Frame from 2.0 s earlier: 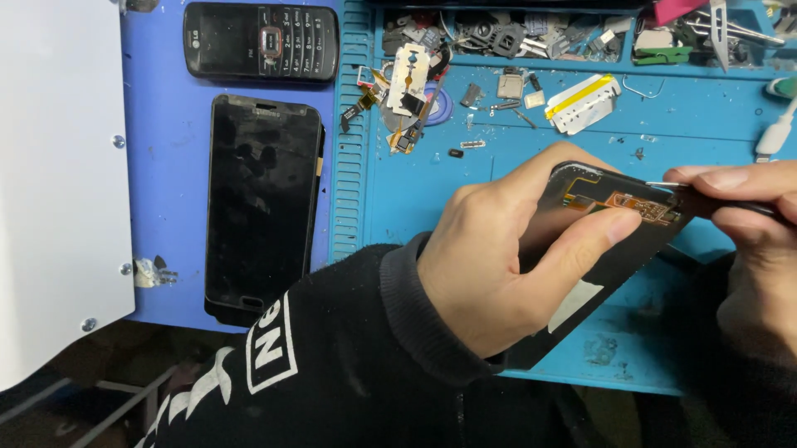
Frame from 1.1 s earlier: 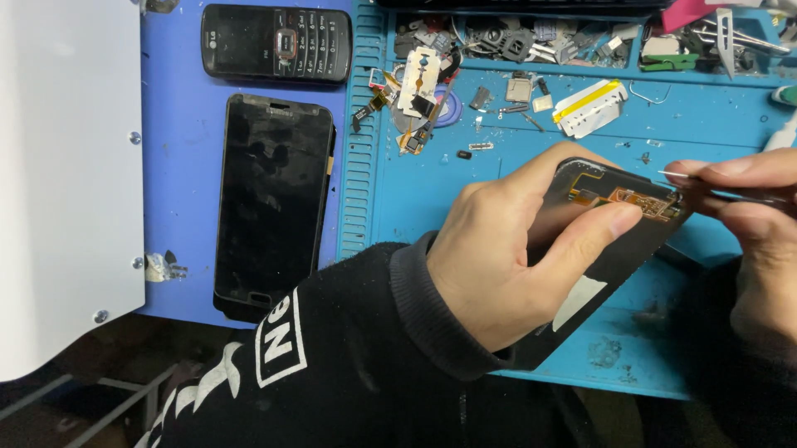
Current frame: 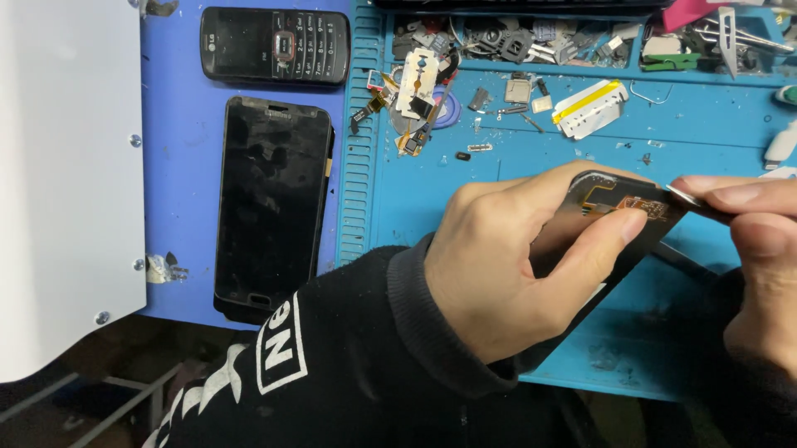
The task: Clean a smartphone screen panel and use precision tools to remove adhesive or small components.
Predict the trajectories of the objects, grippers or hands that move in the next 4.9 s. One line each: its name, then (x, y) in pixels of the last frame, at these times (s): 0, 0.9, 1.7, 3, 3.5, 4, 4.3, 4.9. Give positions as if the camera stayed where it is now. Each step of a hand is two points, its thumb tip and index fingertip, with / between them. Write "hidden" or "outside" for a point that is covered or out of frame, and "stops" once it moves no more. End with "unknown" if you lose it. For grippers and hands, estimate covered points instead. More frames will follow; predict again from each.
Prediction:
smartphone screen panel with orange flex cable: (600, 261) (605, 264) (594, 274) (590, 280) (593, 277) (588, 261) (589, 254) (597, 238)
flat steel scalpel handle: (735, 220) (732, 228) outside (686, 254) stops
double-ended metal pry spatula: hidden hidden hidden outside outside outside (785, 215) (738, 234)
left hand: (629, 225)/(638, 207) (635, 227)/(628, 222) (634, 236)/(639, 218) (635, 214)/(619, 199) (641, 211)/(631, 195) (627, 195)/(642, 171) (623, 197)/(630, 181) (630, 195)/(642, 174)
right hand: (777, 223)/(716, 229) (774, 234)/(717, 234) outside outside unknown

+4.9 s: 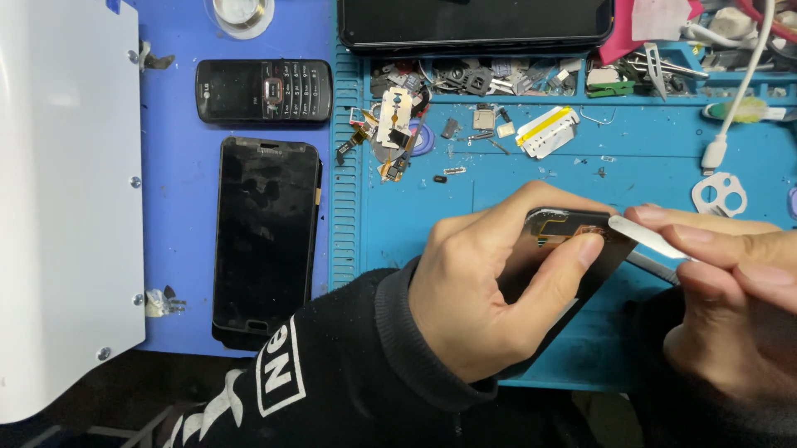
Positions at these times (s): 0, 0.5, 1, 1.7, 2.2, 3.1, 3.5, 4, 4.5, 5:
smartphone screen panel with orange flex cable: (567, 284) (569, 288) (573, 290) (574, 289) (577, 290) (574, 302) (551, 352) (579, 394) (516, 441) (513, 420)
double-ended metal pry spatula: (704, 264) (706, 264) (707, 261) (705, 265) (708, 267) (739, 262) outside (766, 269) (765, 336) (730, 371)
left hand: (593, 243)/(603, 222) (600, 253)/(611, 227) (600, 254)/(603, 237) (600, 255)/(608, 230) (604, 255)/(612, 230) (601, 255)/(607, 228) (595, 233)/(564, 204) (495, 396)/(564, 379) (507, 418)/(535, 373) (511, 413)/(526, 372)
right hand: (705, 285)/(684, 273) (705, 259)/(694, 275) (730, 275)/(752, 258) (716, 270)/(735, 263) (719, 275)/(750, 266) (769, 255)/(729, 242) (623, 266)/(649, 251) (629, 285)/(647, 271) (666, 321)/(694, 313) (670, 358)/(686, 368)

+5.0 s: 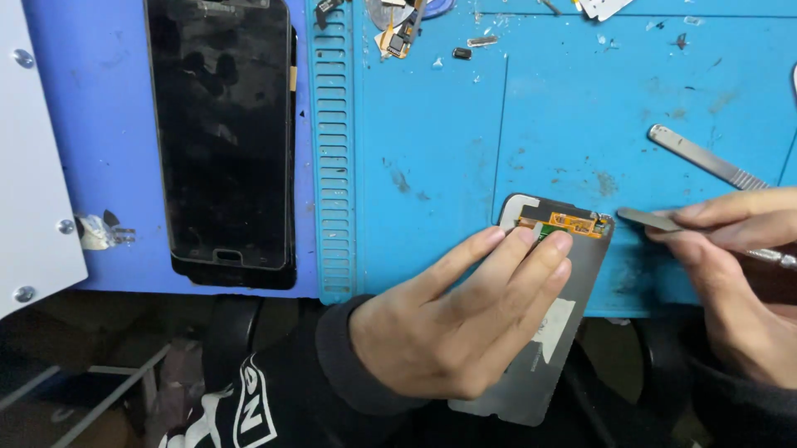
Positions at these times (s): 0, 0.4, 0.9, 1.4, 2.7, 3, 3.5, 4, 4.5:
smartphone screen panel with orange flex cable: (538, 311) (541, 302) (538, 290) (533, 291) stops
double-ended metal pry spatula: (762, 254) (703, 246) (681, 251) (674, 249) (676, 243) (672, 237) (683, 239) (667, 235) (672, 234)
left hand: (535, 304)/(554, 259) (547, 303)/(553, 260) (533, 289)/(541, 256) (531, 289)/(532, 263) (534, 289)/(530, 271) (534, 288)/(526, 272) (534, 285)/(525, 271) (536, 288)/(532, 272) (536, 290)/(532, 271)
right hand: (694, 248)/(711, 256) (685, 234)/(677, 246) (667, 253)/(659, 273) (668, 252)/(669, 256) (663, 240)/(665, 262) (665, 235)/(662, 255) (676, 242)/(671, 259) (660, 234)/(659, 254) (668, 233)/(665, 251)

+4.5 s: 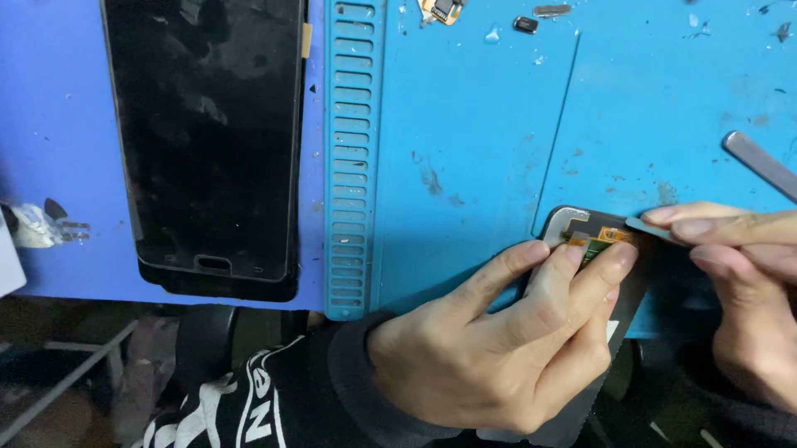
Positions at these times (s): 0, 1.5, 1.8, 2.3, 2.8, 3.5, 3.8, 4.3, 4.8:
double-ended metal pry spatula: (730, 248) (713, 248) (718, 247) (718, 247) (721, 241) (719, 243) (741, 242) (728, 233) (722, 232)
right hand: (726, 246)/(715, 264) (693, 240)/(690, 239) (708, 244)/(699, 259) (698, 241)/(682, 230) (717, 241)/(703, 263) (705, 239)/(698, 243) (731, 231)/(708, 248) (723, 232)/(694, 236) (710, 233)/(699, 239)

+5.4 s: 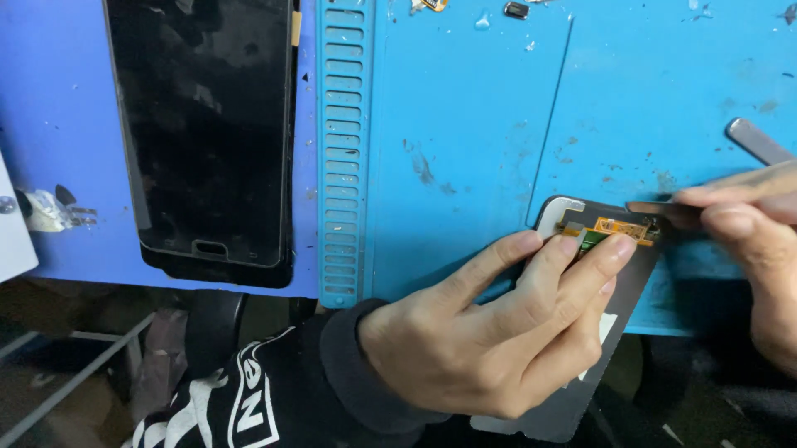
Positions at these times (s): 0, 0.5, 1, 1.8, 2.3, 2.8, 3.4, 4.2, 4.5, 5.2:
smartphone screen panel with orange flex cable: (573, 315) (564, 320) (567, 318) (564, 319) (562, 319) (561, 318) (562, 316) (563, 316) (559, 315) (555, 316)
double-ended metal pry spatula: (741, 209) (743, 214) (734, 216) (738, 217) (730, 217) (736, 224) (728, 217) (734, 221) (725, 218) (726, 218)
left hand: (578, 307)/(575, 284) (555, 310)/(581, 282) (562, 302)/(584, 277) (557, 305)/(579, 284) stops
right hand: (722, 209)/(696, 217) (722, 216)/(736, 233) (706, 211)/(736, 208) (702, 207)/(719, 229) (698, 211)/(734, 213) (702, 216)/(723, 236) (695, 210)/(704, 239) (707, 212)/(723, 233) (686, 209)/(683, 229) (691, 209)/(712, 217)

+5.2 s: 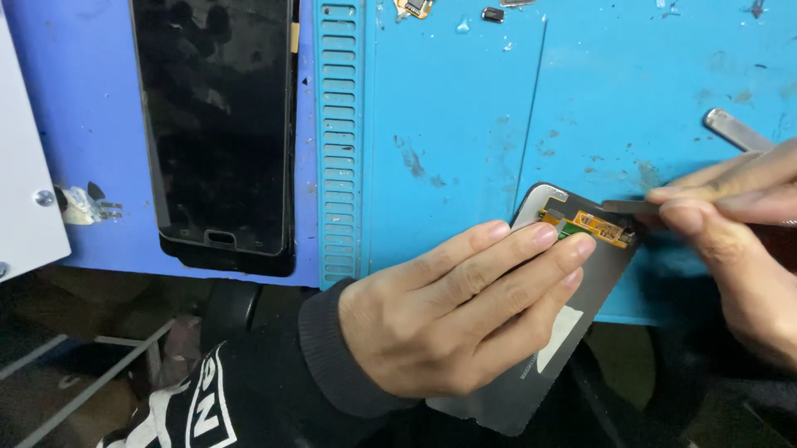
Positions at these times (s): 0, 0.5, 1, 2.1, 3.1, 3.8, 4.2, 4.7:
right hand: (686, 206)/(709, 213) (680, 203)/(689, 230) (683, 196)/(691, 219) (671, 197)/(692, 200) (677, 200)/(695, 219) (670, 201)/(677, 221) (677, 203)/(698, 222) (671, 207)/(673, 230)

